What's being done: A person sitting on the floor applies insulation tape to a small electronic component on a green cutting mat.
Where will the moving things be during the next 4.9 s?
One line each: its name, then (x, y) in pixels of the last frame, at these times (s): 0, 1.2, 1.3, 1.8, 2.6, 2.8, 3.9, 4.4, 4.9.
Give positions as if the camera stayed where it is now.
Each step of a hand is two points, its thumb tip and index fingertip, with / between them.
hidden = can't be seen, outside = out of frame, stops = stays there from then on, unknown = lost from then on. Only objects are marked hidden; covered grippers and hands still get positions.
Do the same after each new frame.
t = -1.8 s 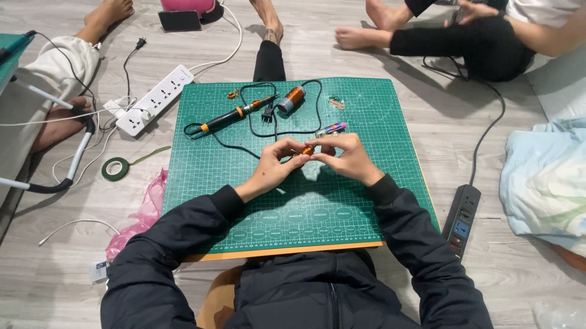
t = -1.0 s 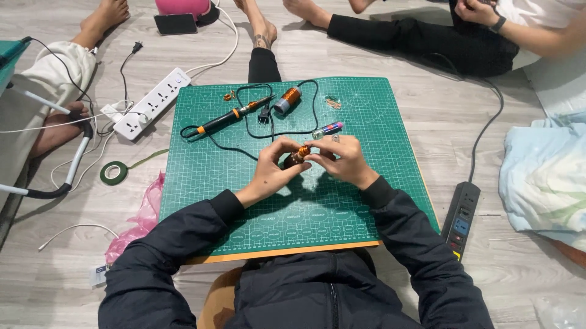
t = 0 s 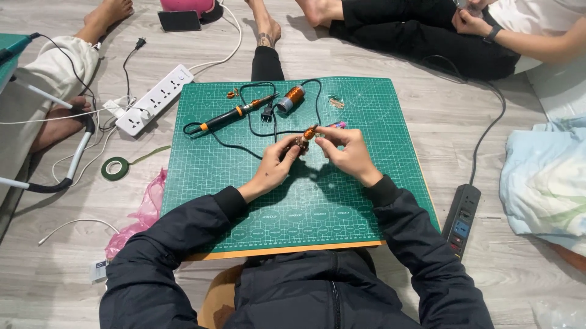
left hand: (299, 144)/(309, 136) (300, 145)/(307, 130) (296, 141)/(307, 132) (299, 144)/(305, 131) (296, 142)/(308, 136) (309, 156)/(307, 139) (308, 156)/(307, 138) (293, 142)/(308, 129) (298, 144)/(306, 130)

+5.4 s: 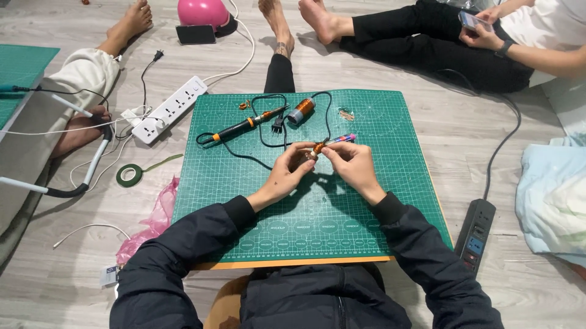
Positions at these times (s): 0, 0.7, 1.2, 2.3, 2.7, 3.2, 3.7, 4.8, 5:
copper-wound motor armature: (311, 155) (308, 165) (292, 161) (274, 154) (279, 160) (272, 154) (268, 152) (273, 158) (274, 158)
left hand: (314, 161)/(317, 144) (312, 151)/(312, 174) (280, 129)/(292, 149) (245, 129)/(265, 138) (255, 131)/(273, 144) (244, 127)/(265, 138) (238, 131)/(259, 137) (251, 127)/(268, 140) (253, 128)/(269, 141)
right hand: (325, 151)/(322, 149) (317, 161)/(317, 153) (305, 180)/(307, 183) (294, 188)/(293, 181) (322, 152)/(323, 149) (295, 188)/(294, 185) (289, 196)/(287, 194) (313, 157)/(322, 156) (300, 178)/(299, 184)

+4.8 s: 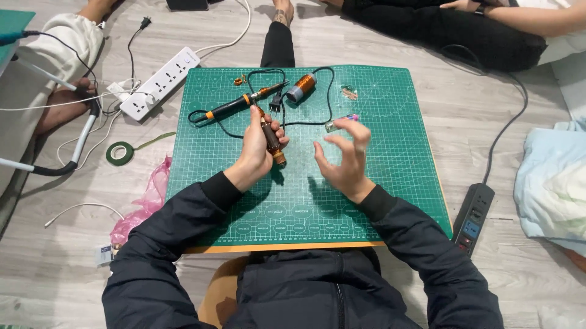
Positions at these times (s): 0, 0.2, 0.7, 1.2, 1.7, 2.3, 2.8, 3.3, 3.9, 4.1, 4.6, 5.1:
left hand: (248, 105)/(266, 119) (249, 106)/(267, 120) (240, 106)/(263, 116) (247, 106)/(266, 118) (268, 104)/(278, 122) (256, 108)/(273, 121) (244, 108)/(265, 118) (246, 107)/(263, 119) (244, 101)/(259, 114) (243, 104)/(262, 117) (255, 111)/(272, 124) (241, 111)/(261, 121)
right hand: (314, 139)/(324, 138) (300, 161)/(299, 168) (296, 172)/(293, 170) (323, 152)/(309, 159) (341, 133)/(337, 139) (301, 168)/(299, 158) (296, 175)/(296, 172) (331, 139)/(319, 140) (343, 133)/(329, 135) (341, 144)/(333, 145) (305, 158)/(304, 151) (296, 173)/(294, 174)

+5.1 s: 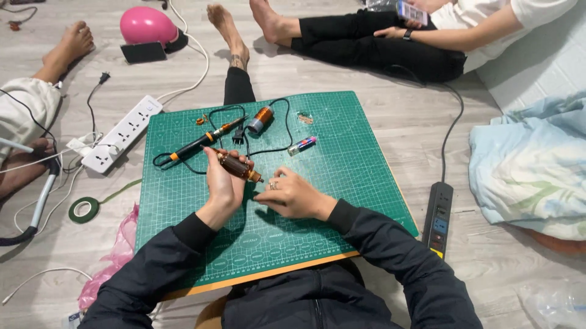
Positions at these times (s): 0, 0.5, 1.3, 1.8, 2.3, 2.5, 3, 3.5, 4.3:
copper-wound motor armature: (235, 166) (237, 172) (210, 154) (214, 159) (221, 161) (228, 166) (244, 178) (246, 193) (259, 174)
left hand: (201, 147)/(222, 153) (216, 138)/(232, 152) (174, 140)/(195, 142) (191, 129)/(208, 139) (207, 126)/(220, 140) (219, 127)/(229, 143) (246, 140)/(251, 157) (253, 160)/(258, 174) (267, 171)/(262, 175)
right hand: (260, 198)/(258, 199) (287, 156)/(288, 156) (278, 197)/(261, 209) (312, 148)/(308, 149) (334, 136)/(343, 118) (344, 131)/(350, 117) (345, 135)/(357, 140) (264, 173)/(257, 163) (274, 170)/(271, 164)

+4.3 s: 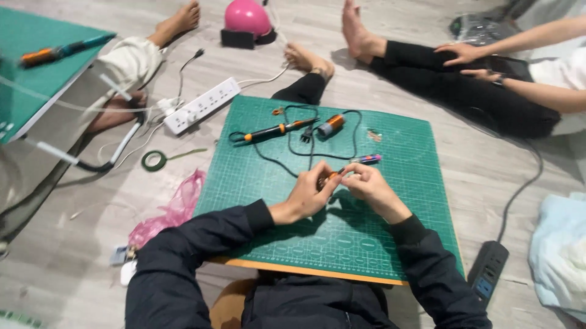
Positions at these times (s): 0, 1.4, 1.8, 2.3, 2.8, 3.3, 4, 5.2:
copper-wound motor armature: (328, 179) (338, 176) (339, 182) (344, 195) (335, 178) (347, 198) (338, 181) (333, 177)
left hand: (339, 178)/(332, 181) (345, 178)/(343, 172) (348, 184)/(345, 178) (353, 200)/(353, 175) (341, 173)/(341, 167) (355, 205)/(355, 174) (343, 178)/(344, 173) (337, 169)/(338, 167)
right hand: (342, 179)/(340, 173) (358, 178)/(351, 177) (356, 180)/(352, 176) (362, 174)/(362, 176) (358, 179)/(350, 178) (358, 179)/(361, 180) (360, 183)/(352, 183) (359, 181)/(350, 179)

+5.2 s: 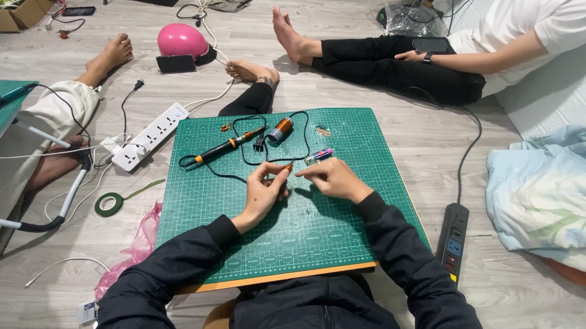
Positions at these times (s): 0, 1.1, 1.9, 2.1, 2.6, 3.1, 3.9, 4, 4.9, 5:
copper-wound motor armature: (283, 178) (279, 178) (291, 189) (282, 179) (285, 186) (300, 196) (280, 175) (279, 181) (286, 181) (286, 182)
left hand: (284, 170)/(286, 167) (280, 168)/(280, 167) (302, 185)/(300, 181) (286, 169)/(285, 168) (290, 176)/(291, 174) (306, 192)/(307, 187) (285, 171)/(279, 163) (295, 181)/(285, 167) (284, 171)/(294, 163) (282, 169)/(292, 160)
right hand: (307, 176)/(299, 176) (306, 180)/(301, 180) (301, 172)/(324, 176) (301, 182)/(304, 182) (304, 177)/(302, 173) (306, 178)/(311, 175) (298, 178)/(294, 178) (299, 176)/(296, 177) (299, 175)/(307, 171) (297, 175)/(300, 164)

